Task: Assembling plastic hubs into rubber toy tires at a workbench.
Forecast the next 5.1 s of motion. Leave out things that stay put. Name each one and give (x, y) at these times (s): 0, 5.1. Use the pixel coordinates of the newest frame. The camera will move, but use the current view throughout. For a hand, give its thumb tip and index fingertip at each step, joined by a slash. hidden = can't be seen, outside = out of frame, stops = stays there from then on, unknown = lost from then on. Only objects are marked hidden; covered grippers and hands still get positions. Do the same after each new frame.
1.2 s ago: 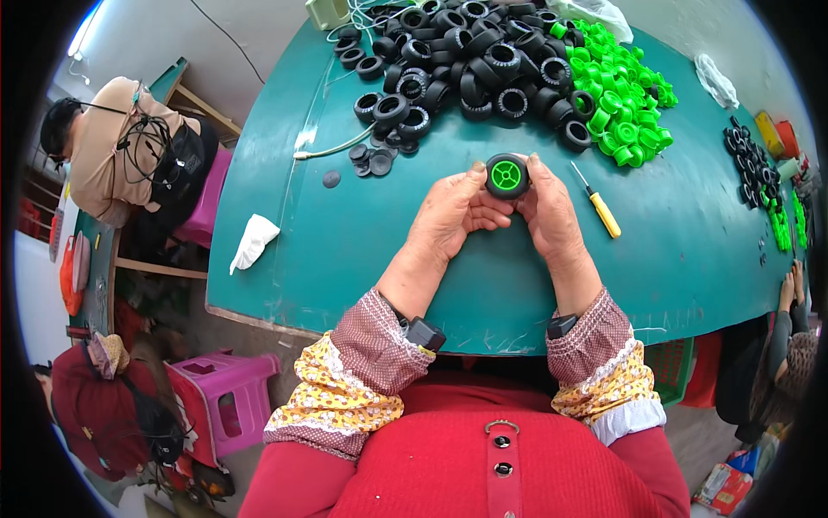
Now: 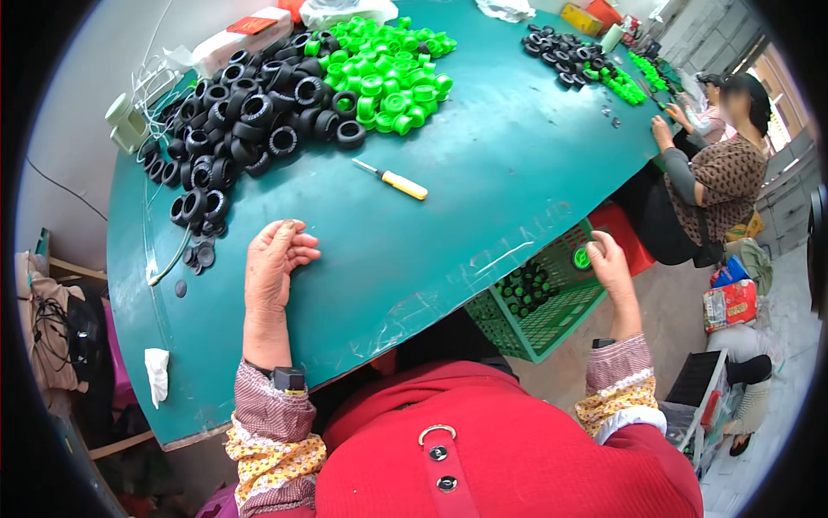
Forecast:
left hand: (287, 221)/(301, 227) (537, 358)/(564, 329)

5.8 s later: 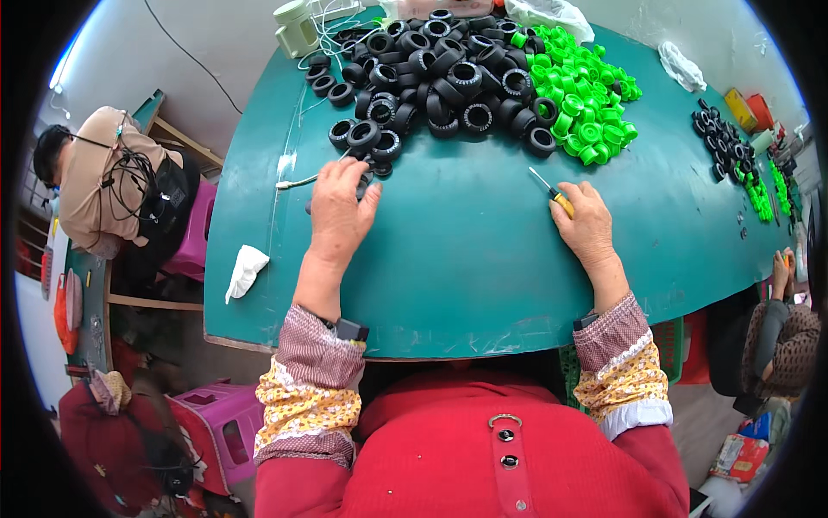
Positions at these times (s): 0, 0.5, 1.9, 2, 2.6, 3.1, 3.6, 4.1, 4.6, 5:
yellow-handled screwdriver: (555, 196) (553, 195) (554, 194) (553, 193) (559, 199) (550, 200) (538, 196) (551, 187) stops
black rubber tire: (365, 135) (361, 133) (468, 191) (465, 186) (421, 244) (425, 233) (420, 237) (431, 229) stops
left hand: (379, 191)/(369, 169) (386, 173)/(378, 143) (471, 197)/(457, 172) (466, 187)/(455, 172) (426, 227)/(422, 234) (436, 204)/(420, 207) (433, 251)/(425, 216) (580, 338)/(606, 300) (576, 402)/(613, 389) (581, 398)/(615, 387)
right hand: (555, 203)/(562, 190) (552, 200)/(562, 184) (554, 197)/(563, 187) (555, 196)/(564, 186) (551, 206)/(564, 187) (553, 221)/(553, 205) (555, 219)/(546, 210) (595, 88)/(582, 80) unknown

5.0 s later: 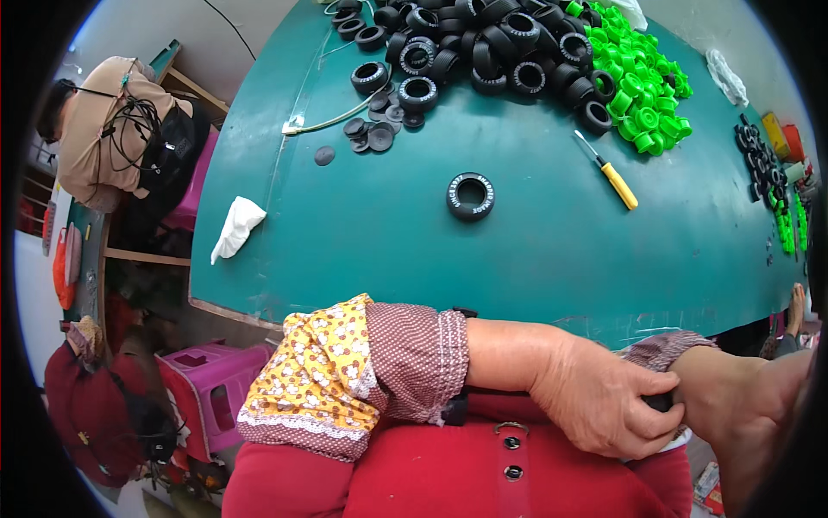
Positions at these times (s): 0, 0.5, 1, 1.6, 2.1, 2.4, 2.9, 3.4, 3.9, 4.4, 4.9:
black rubber tire: (470, 197) (470, 197) (470, 197) (470, 197) (487, 189) (506, 167) (512, 180) (479, 170) (475, 169) (489, 169) (474, 166)
green plastic hub: hidden hidden hidden hidden (635, 150) (545, 158) (523, 193) (480, 156) (480, 159) (492, 159) (475, 158)
green plastic hub: hidden hidden hidden hidden hidden hidden (669, 192) (669, 192) (653, 172) (639, 155) (649, 173)
left hand: (615, 431)/(653, 423) (624, 430)/(664, 430) (630, 426)/(671, 412) (581, 270)/(618, 230) (502, 197)/(495, 176) (481, 143)/(506, 147) (535, 189)/(518, 145) (463, 135)/(488, 145) (458, 138)/(478, 146) (463, 134)/(493, 146) (450, 135)/(473, 142)

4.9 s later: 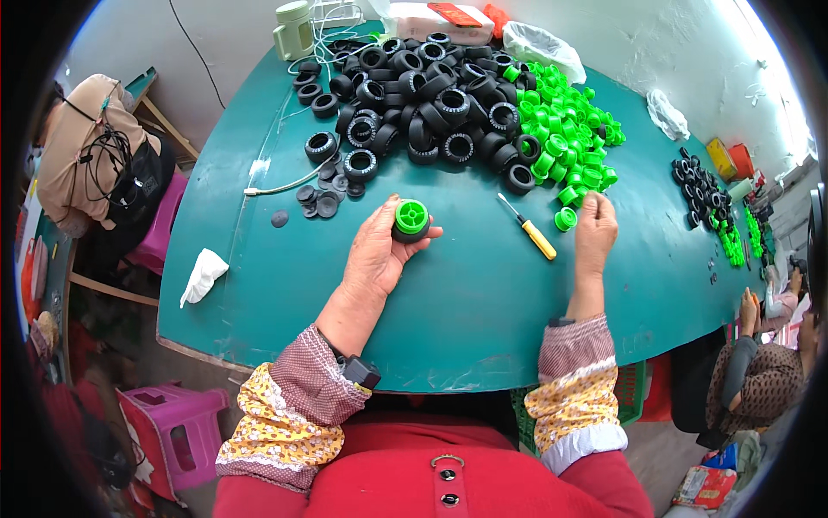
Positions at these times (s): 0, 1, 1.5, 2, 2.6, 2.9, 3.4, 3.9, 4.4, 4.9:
black rubber tire: (410, 224) (451, 245) (450, 255) (449, 239) (455, 251) (431, 235) (394, 209) (429, 221) (431, 239) (442, 242)
green plastic hub: (411, 216) (451, 259) (458, 263) (469, 249) (466, 251) (440, 234) (400, 209) (429, 223) (434, 244) (447, 247)
left hand: (391, 196)/(411, 203) (434, 213)/(457, 220) (432, 218)/(461, 229) (476, 242)/(470, 226) (449, 233)/(464, 222) (455, 238)/(471, 221) (386, 186)/(390, 181) (420, 230)/(426, 217) (453, 253)/(452, 256) (464, 256)/(458, 265)
right hand: (586, 194)/(583, 196) (478, 184)/(445, 193) (502, 185)/(460, 196) (494, 179)/(458, 193) (494, 189)/(462, 198) (483, 192)/(445, 199) (410, 247)/(422, 214) (453, 220)/(441, 216) (449, 230)/(432, 225) (464, 220)/(442, 241)

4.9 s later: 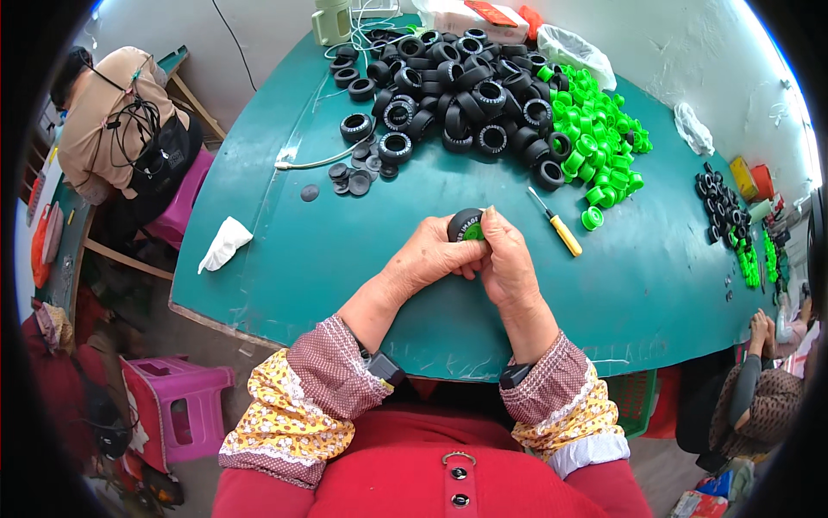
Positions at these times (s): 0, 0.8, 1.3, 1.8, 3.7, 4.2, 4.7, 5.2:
black rubber tire: (468, 228) (455, 200) (449, 204) (449, 209) (442, 201) (445, 201) (445, 204) (454, 205)
green plastic hub: (474, 232) (455, 202) (453, 207) (454, 212) (443, 201) (446, 202) (448, 205) (458, 206)
left hand: (490, 242)/(483, 252) (460, 205)/(463, 206) (467, 211)/(467, 213) (467, 223)/(470, 223) (459, 215)/(458, 220) (459, 215)/(459, 215) (461, 214)/(464, 216) (467, 214)/(471, 219)
right hand: (492, 206)/(469, 226) (479, 208)/(464, 202) (475, 183)/(453, 200) (468, 185)/(449, 204) (465, 191)/(446, 200) (472, 191)/(450, 195) (473, 190)/(445, 194) (479, 188)/(454, 201)

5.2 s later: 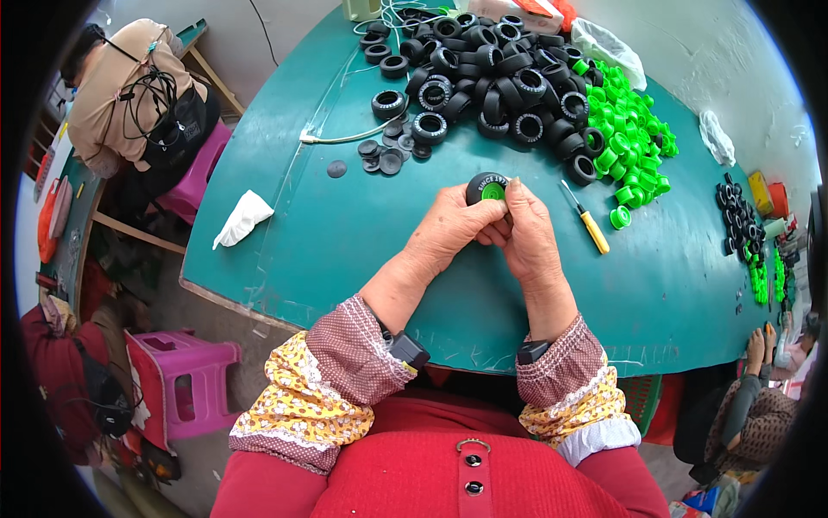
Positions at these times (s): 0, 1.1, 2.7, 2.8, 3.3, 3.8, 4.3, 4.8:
black rubber tire: (489, 193) (492, 213) (469, 215) (470, 215) (503, 196) (499, 202) stops
green plastic hub: (493, 194) (499, 216) (469, 215) (470, 215) (504, 194) (499, 201) stops
left hand: (502, 203)/(504, 208) (504, 229)/(500, 237) (464, 175)/(476, 184) (464, 177)/(477, 186) (495, 192)/(503, 196) (490, 195)/(501, 203) (483, 196)/(494, 205) (482, 189)/(491, 199)
right hand: (515, 178)/(489, 188) (508, 186)/(482, 196) (448, 242)/(467, 184) (448, 243)/(467, 185) (482, 208)/(508, 174) (480, 216)/(502, 179) (481, 215)/(498, 181) (477, 224)/(484, 179)

